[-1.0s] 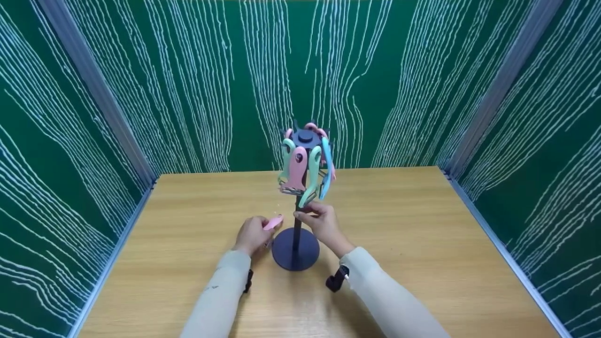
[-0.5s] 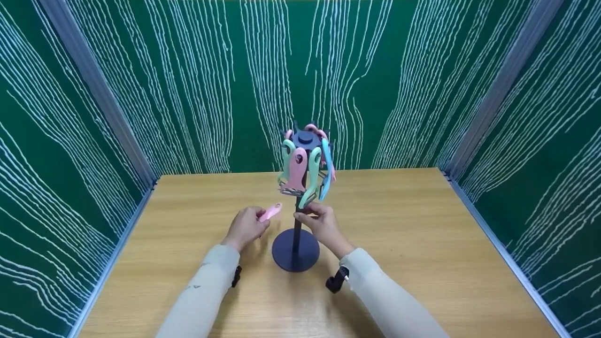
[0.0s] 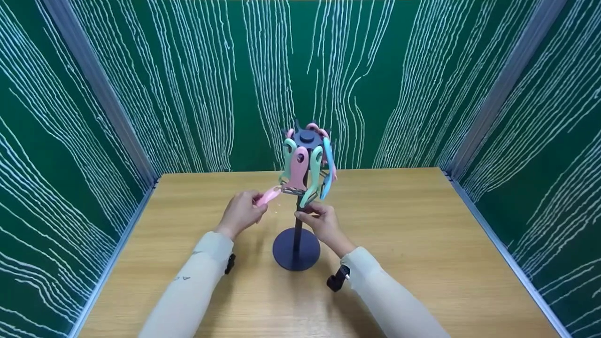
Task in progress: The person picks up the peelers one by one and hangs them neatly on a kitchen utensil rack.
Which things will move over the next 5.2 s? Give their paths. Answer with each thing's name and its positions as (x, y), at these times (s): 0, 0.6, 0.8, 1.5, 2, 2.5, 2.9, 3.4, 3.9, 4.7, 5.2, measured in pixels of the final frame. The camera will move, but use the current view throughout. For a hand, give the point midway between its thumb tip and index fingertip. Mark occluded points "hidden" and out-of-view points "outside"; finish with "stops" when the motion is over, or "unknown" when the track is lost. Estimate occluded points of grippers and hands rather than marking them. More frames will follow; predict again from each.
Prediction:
pink peeler: (263, 200) (261, 189) (260, 185) (257, 167) (257, 156) (258, 142) (260, 135) (265, 130) (273, 127) (282, 137) (284, 144)
left hand: (280, 201) (276, 190) (277, 184) (272, 168) (273, 156) (272, 144) (273, 137) (278, 131) (286, 127) (294, 137) (298, 145)

